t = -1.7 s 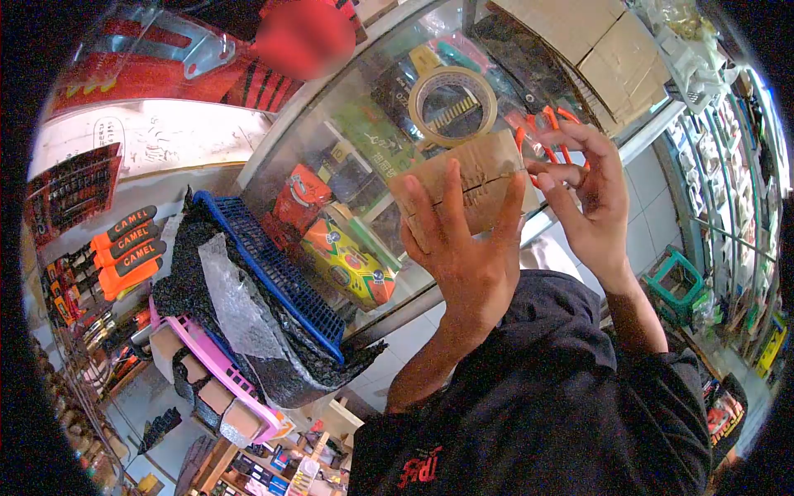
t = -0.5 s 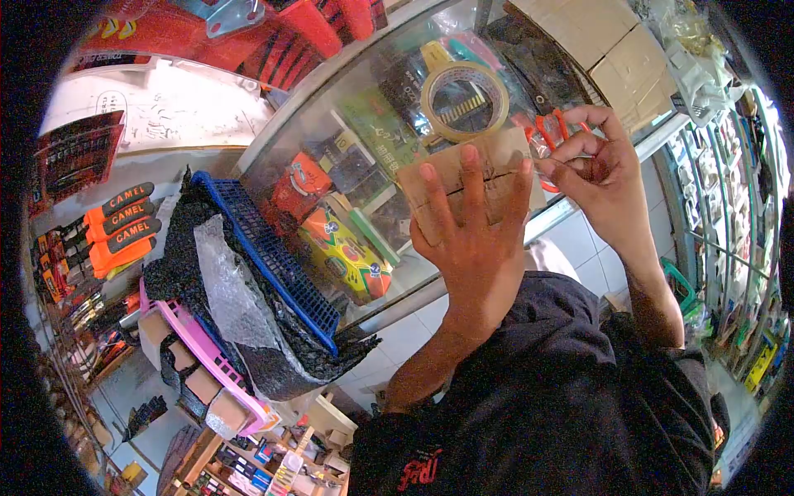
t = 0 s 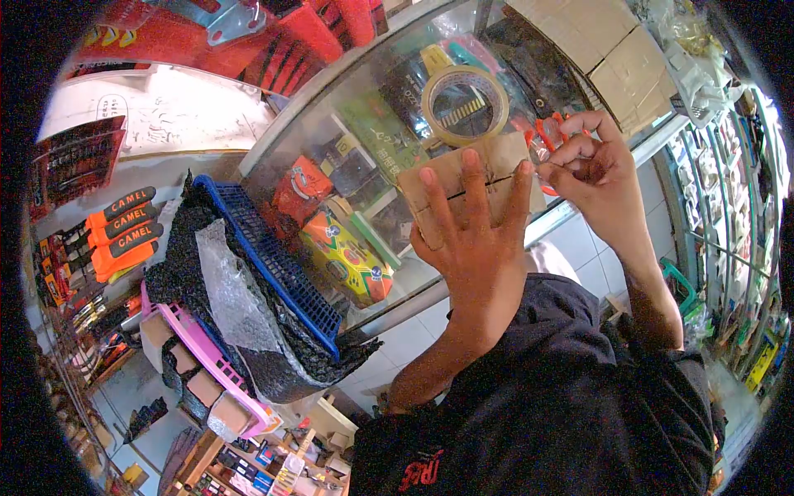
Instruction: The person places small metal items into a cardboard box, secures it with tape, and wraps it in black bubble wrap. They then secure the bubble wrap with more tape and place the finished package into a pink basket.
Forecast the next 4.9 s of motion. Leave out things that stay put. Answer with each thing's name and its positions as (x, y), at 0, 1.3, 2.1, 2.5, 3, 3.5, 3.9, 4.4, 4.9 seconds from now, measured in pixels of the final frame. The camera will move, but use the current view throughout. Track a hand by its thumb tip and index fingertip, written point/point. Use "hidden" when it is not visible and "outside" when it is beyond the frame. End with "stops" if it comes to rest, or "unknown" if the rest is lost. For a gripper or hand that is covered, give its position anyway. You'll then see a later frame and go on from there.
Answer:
small cardboard box: (471, 188) (474, 190) (472, 188) (472, 185) (473, 183) (476, 188) (429, 220) (358, 222) (358, 222)
left hand: (503, 219)/(524, 166) (500, 219)/(524, 167) (513, 219)/(509, 162) (518, 219)/(494, 156) (519, 219)/(492, 157) (511, 246)/(460, 178) (432, 271)/(367, 228) (460, 264)/(365, 264) (482, 304)/(414, 297)
right hand: (545, 169)/(560, 129) (531, 169)/(554, 162) (555, 157)/(572, 165) (532, 167)/(542, 173) (536, 163)/(544, 166) (530, 169)/(539, 175) (494, 189)/(509, 180) (514, 152)/(495, 110) (521, 126)/(495, 104)

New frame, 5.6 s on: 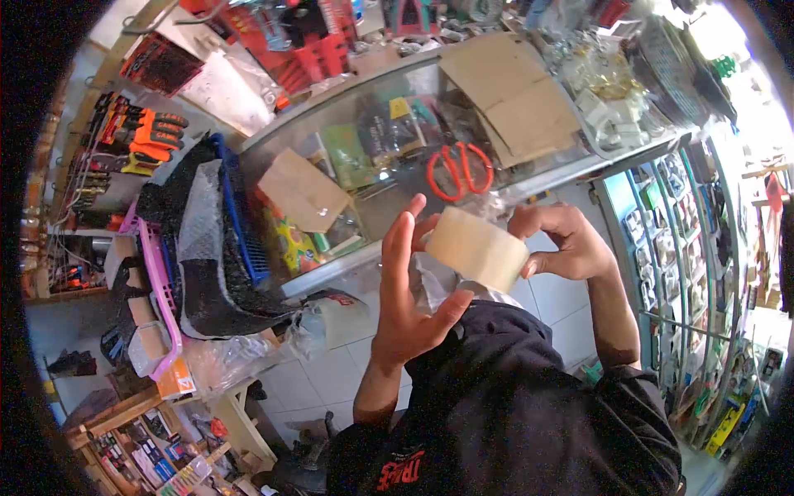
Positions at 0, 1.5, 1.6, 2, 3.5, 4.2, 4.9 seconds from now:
roll of clear tape: (476, 248) (540, 311) (523, 311) (485, 328) (524, 378) (546, 368) (547, 370)
orange-handled scissors: (454, 155) (454, 155) (454, 155) (454, 155) (544, 183) (611, 351) (605, 351)
left hand: (473, 292)/(412, 208) (528, 293)/(524, 283) (506, 290)/(503, 285) (472, 301)/(465, 295) (519, 349)/(513, 348) (547, 332)/(538, 334) (549, 337)/(540, 335)
right hand: (518, 277)/(512, 248) (549, 343)/(554, 331) (531, 342)/(538, 328) (489, 351)/(490, 340) (536, 201)/(532, 159) (609, 384)/(595, 333) (599, 381)/(591, 336)

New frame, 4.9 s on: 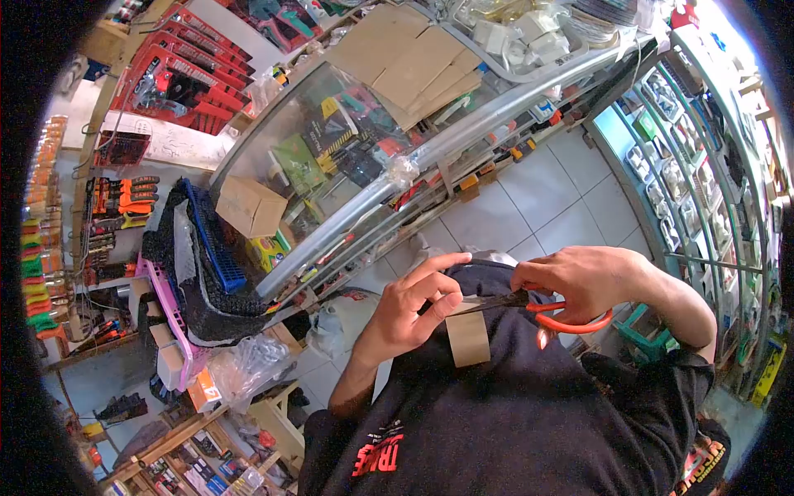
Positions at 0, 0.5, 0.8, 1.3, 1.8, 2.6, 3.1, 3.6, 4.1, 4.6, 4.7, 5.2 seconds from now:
roll of clear tape: (468, 335) (466, 341) (467, 343) (471, 341) (471, 340) (473, 340) (470, 325) (336, 184) (319, 181) stops
orange-handled scissors: (540, 308) (535, 308) (534, 308) (539, 309) (540, 308) (561, 278) (493, 179) (355, 134) (351, 136) (361, 134) stops
piece of clear tape: hidden hidden hidden hidden hidden (494, 262) hidden hidden hidden (302, 240) (307, 256) (268, 257)
left hand: (456, 296)/(451, 295) (457, 302)/(453, 295) (469, 306)/(463, 292) (479, 306)/(471, 298) (481, 298)/(479, 289) (464, 298)/(462, 251) (465, 357)/(429, 251) (351, 196)/(310, 127) (278, 237)/(281, 171) (303, 328)/(292, 250) (314, 331)/(301, 255) (267, 304)/(260, 253)
right hand: (535, 347)/(527, 290) (534, 332)/(518, 293) (534, 341)/(519, 294) (537, 341)/(526, 294) (540, 327)/(531, 293) (555, 335)/(564, 257) (482, 202)/(500, 167) (357, 127)/(365, 120) (357, 129)/(359, 116) (323, 220)/(318, 202) (319, 253)/(314, 230) (278, 264)/(288, 246)

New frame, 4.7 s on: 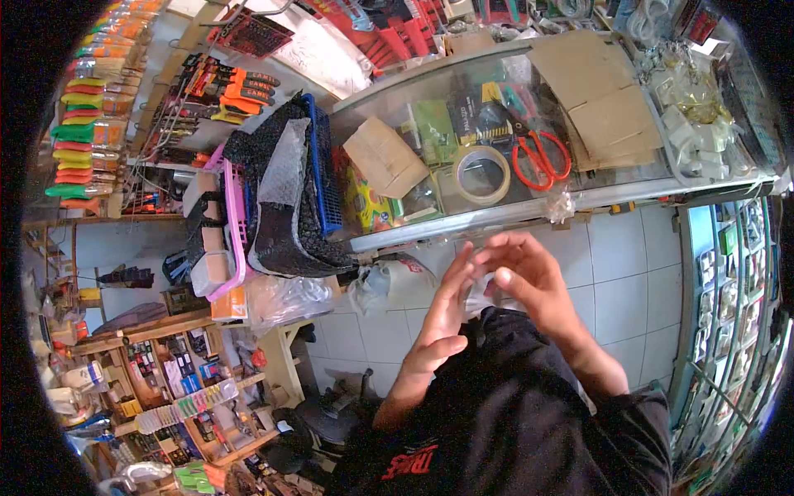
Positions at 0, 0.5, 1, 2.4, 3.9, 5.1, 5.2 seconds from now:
piece of clear tape: (479, 267) (415, 236) (404, 191) (397, 180) stops
left hand: (461, 345)/(470, 260) (398, 287)/(408, 229) (401, 190)/(393, 166) (402, 193)/(397, 175) (399, 193)/(401, 174) (399, 189)/(397, 176) (401, 184)/(395, 177)
right hand: (495, 270)/(490, 240) (426, 250)/(441, 234) (421, 208)/(435, 201) (405, 188)/(411, 181) (404, 184)/(428, 191) (410, 186)/(431, 200) (411, 186)/(432, 200)

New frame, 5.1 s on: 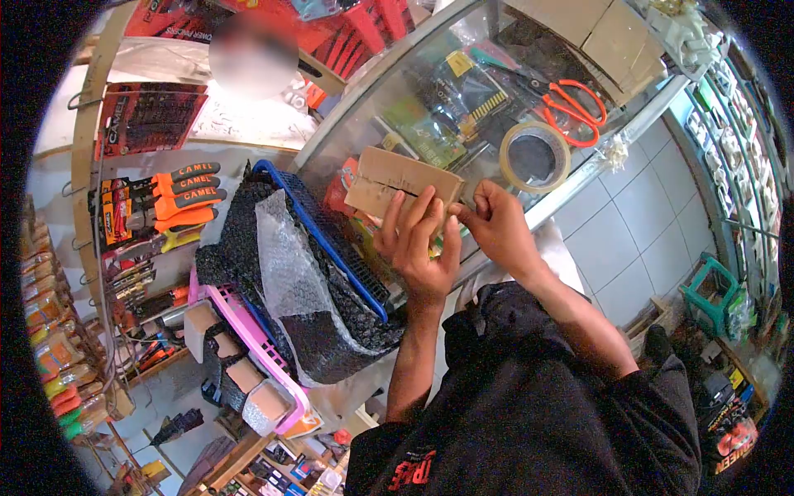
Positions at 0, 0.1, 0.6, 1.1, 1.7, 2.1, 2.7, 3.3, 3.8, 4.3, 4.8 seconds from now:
small cardboard box: (403, 188) (402, 188) (405, 190) (403, 189) (404, 187) (400, 186) (411, 225) (489, 214) (442, 179) (439, 183) (445, 174)
black bubble wrap strip: (320, 341) (320, 341) (320, 341) (320, 341) (320, 341) (320, 341) (320, 341) (320, 341) (320, 341) (320, 341) (287, 325)
left hand: (450, 220)/(440, 206) (450, 213)/(440, 209) (450, 206)/(436, 216) (450, 201)/(437, 216) (456, 206)/(432, 207) (422, 217)/(359, 208) (381, 281)/(399, 234) (371, 348)/(326, 306) (297, 283)/(260, 256) (220, 290)/(199, 305) (302, 323)/(298, 333)
right hand: (453, 209)/(487, 214) (456, 208)/(490, 213) (459, 211)/(492, 215) (466, 210)/(491, 219) (471, 209)/(486, 209) (455, 201)/(454, 170) (467, 322)/(482, 243) (540, 230)/(506, 197) (460, 200)/(442, 150) (452, 213)/(430, 152) (461, 198)/(435, 143)

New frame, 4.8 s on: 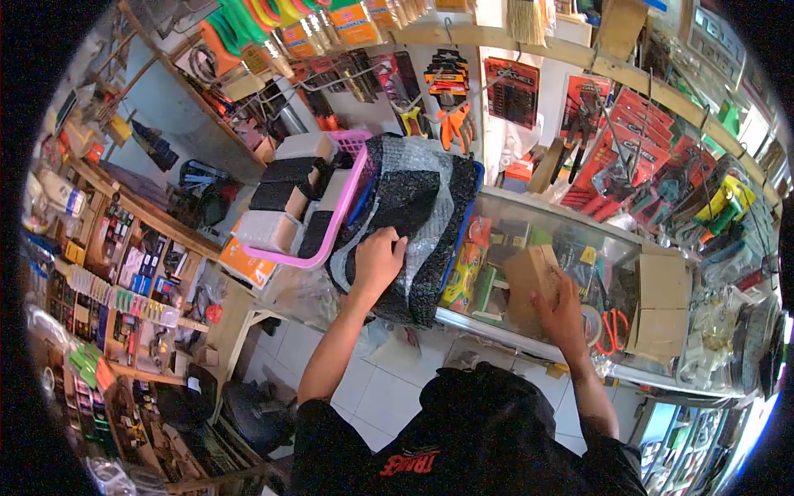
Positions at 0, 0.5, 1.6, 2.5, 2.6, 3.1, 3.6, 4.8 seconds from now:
small cardboard box: (531, 285) (531, 279) (533, 279) (533, 279) (533, 279) (531, 278) (561, 269) (507, 283)
black bubble wrap strip: (391, 229) (386, 216) (522, 352) (494, 277) (492, 274) (489, 272) (507, 283) (505, 312)
left hand: (404, 241)/(393, 240) (362, 231)/(355, 237) (432, 381)/(425, 372) (464, 338)/(453, 324) (460, 338)/(451, 324) (456, 326)/(450, 315) (470, 332)/(462, 314) (471, 376)/(456, 360)
right hand: (537, 296)/(555, 267) (530, 303)/(548, 270) (582, 319)/(566, 304) (500, 187)/(509, 180) (502, 195)/(508, 181) (531, 315)/(546, 275) (596, 275)/(578, 269) (538, 314)/(524, 280)

